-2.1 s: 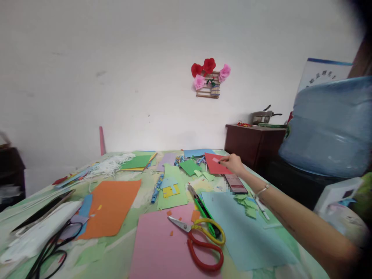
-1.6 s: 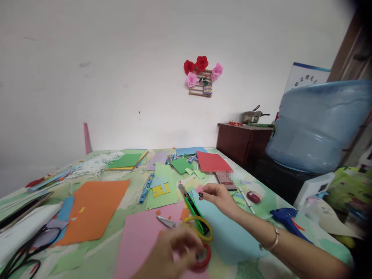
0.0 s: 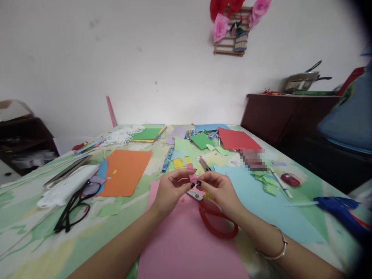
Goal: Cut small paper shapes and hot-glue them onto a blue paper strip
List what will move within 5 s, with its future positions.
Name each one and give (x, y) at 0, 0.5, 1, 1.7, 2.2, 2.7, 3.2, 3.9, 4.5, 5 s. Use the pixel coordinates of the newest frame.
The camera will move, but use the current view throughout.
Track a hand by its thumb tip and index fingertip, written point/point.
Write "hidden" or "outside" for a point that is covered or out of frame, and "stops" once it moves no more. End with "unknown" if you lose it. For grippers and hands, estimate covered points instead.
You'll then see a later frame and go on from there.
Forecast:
scissors with red and yellow handles: (209, 209) (209, 209) (209, 209) (209, 209) (209, 209) (209, 209) (209, 209) (209, 209) (207, 207) (209, 198)
small pink paper strip: (194, 180) (194, 179) (195, 175) (194, 174) (195, 175) (194, 174) (196, 174) (196, 175) (184, 164) (179, 164)
left hand: (195, 183)/(195, 174) (197, 184)/(196, 175) (195, 181)/(191, 167) (199, 186)/(198, 190) (196, 189)/(196, 192) (194, 188)/(195, 191) (199, 186)/(193, 192) (199, 187)/(197, 191) (189, 176)/(181, 182) (184, 178)/(172, 182)
right hand: (198, 182)/(199, 182) (197, 183)/(200, 181) (199, 182)/(202, 180) (200, 182)/(203, 174) (200, 186)/(200, 190) (200, 183)/(199, 191) (201, 181)/(200, 191) (203, 189)/(203, 192) (212, 209)/(215, 202) (214, 202)/(203, 179)

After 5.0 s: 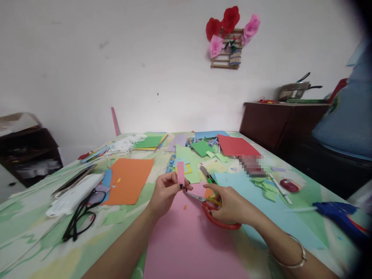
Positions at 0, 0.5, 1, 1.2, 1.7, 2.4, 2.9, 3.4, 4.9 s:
scissors with red and yellow handles: (209, 205) (218, 186) (216, 200) (214, 203) (212, 206) (210, 207) (210, 207) (209, 207) (210, 200)
small pink paper strip: (180, 173) (185, 166) (185, 165) (191, 168) (189, 169) (189, 170) (189, 169) (189, 170) (184, 179)
left hand: (186, 186)/(175, 190) (184, 176)/(178, 177) (180, 172)/(178, 172) (185, 176)/(184, 176) (185, 175)/(184, 177) (185, 176)/(183, 178) (184, 176)/(183, 178) (185, 177)/(183, 178) (185, 178)/(179, 182)
right hand: (214, 210)/(203, 187) (211, 193)/(207, 174) (206, 207)/(207, 199) (204, 211)/(205, 202) (201, 215)/(204, 206) (200, 216)/(202, 206) (198, 215)/(200, 204) (197, 215)/(203, 207) (200, 206)/(202, 195)

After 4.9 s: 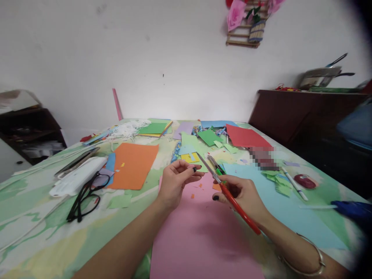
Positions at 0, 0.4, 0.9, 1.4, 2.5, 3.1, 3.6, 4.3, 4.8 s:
left hand: (198, 166)/(191, 169) (203, 172)/(195, 173) (200, 167)/(198, 165) (204, 170)/(201, 168) (201, 169)/(198, 168) (199, 169)/(197, 167) (198, 169)/(195, 166) stops
right hand: (212, 196)/(213, 185) (213, 197)/(215, 184) (212, 199)/(214, 177) (211, 197)/(215, 177) (208, 201)/(214, 178) (209, 200)/(214, 179) (208, 202)/(214, 181) (212, 194)/(218, 177) (212, 194)/(218, 174)

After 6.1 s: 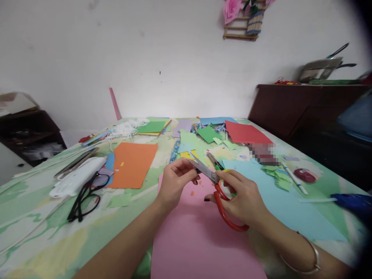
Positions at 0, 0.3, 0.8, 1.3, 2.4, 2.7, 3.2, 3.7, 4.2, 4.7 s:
left hand: (200, 170)/(200, 168) (199, 169)/(198, 168) (197, 167)/(195, 165) (196, 165)/(192, 160) (197, 166)/(193, 160) (197, 166)/(193, 161) (197, 165)/(193, 162) (197, 166)/(193, 163) (199, 169)/(196, 163) (197, 168)/(192, 161)

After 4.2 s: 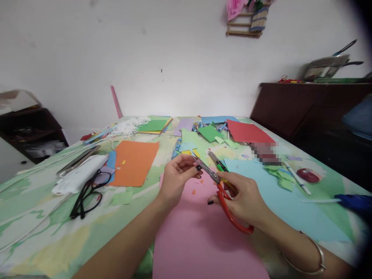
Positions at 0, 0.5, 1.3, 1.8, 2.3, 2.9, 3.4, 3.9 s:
left hand: (201, 168)/(198, 162) (199, 167)/(194, 160) (197, 166)/(194, 159) (196, 163)/(192, 158) (197, 165)/(191, 157) stops

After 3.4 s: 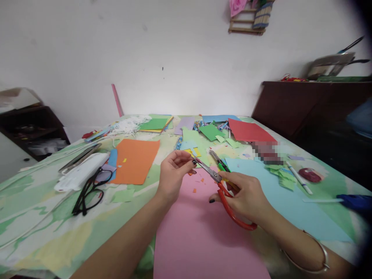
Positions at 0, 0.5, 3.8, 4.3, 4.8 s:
scissors with red and yellow handles: (224, 190) (224, 191) (226, 193) (220, 189) (216, 207)
small pink paper strip: (196, 161) (195, 161) (196, 162) (198, 163) (209, 174)
left hand: (197, 162)/(190, 157) (195, 162)/(190, 157) (194, 164)/(186, 157) (198, 164)/(190, 159) (210, 176)/(201, 168)
right hand: (213, 193)/(214, 177) (211, 196)/(213, 183) (211, 199)/(211, 190) (220, 192)/(213, 175) (217, 192)/(211, 194)

